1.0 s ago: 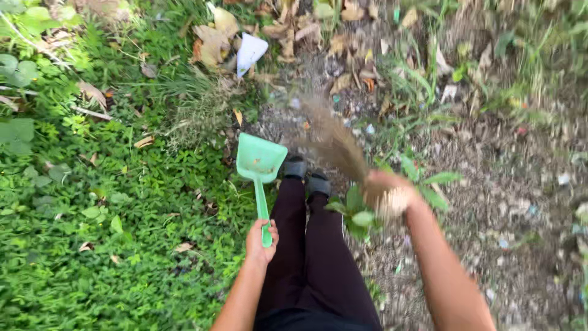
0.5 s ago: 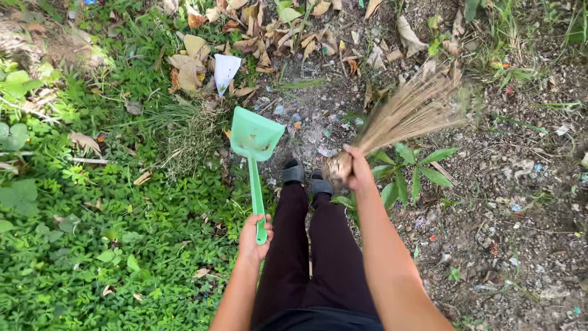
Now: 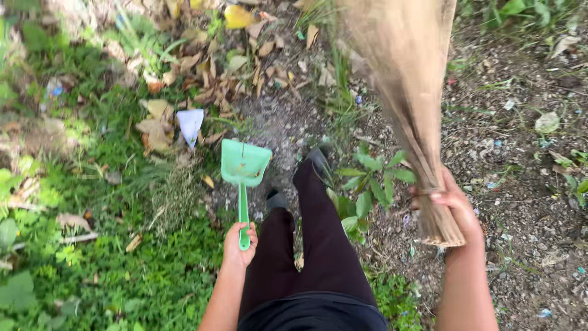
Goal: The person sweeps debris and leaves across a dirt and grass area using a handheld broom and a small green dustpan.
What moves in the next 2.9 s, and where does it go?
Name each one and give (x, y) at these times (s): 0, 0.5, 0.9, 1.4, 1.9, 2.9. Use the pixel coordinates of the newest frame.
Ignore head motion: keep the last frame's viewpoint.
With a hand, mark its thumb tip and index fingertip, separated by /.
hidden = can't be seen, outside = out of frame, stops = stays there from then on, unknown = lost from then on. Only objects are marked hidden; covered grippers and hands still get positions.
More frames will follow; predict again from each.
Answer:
green plastic dustpan: (243, 178) (250, 129) (246, 96) (256, 82) (257, 74) (422, 37)
brown stick broom: (413, 110) (331, 103) (425, 44) (400, 72) (345, 59) outside
left hand: (244, 224)/(247, 223) (262, 183)/(263, 183) (255, 146)/(255, 146) (250, 126)/(252, 128) (240, 109)/(241, 114) (393, 61)/(390, 68)
right hand: (433, 196)/(418, 162) (350, 139)/(347, 142) (383, 103)/(404, 88) (383, 144)/(398, 131) (390, 147)/(373, 130) outside

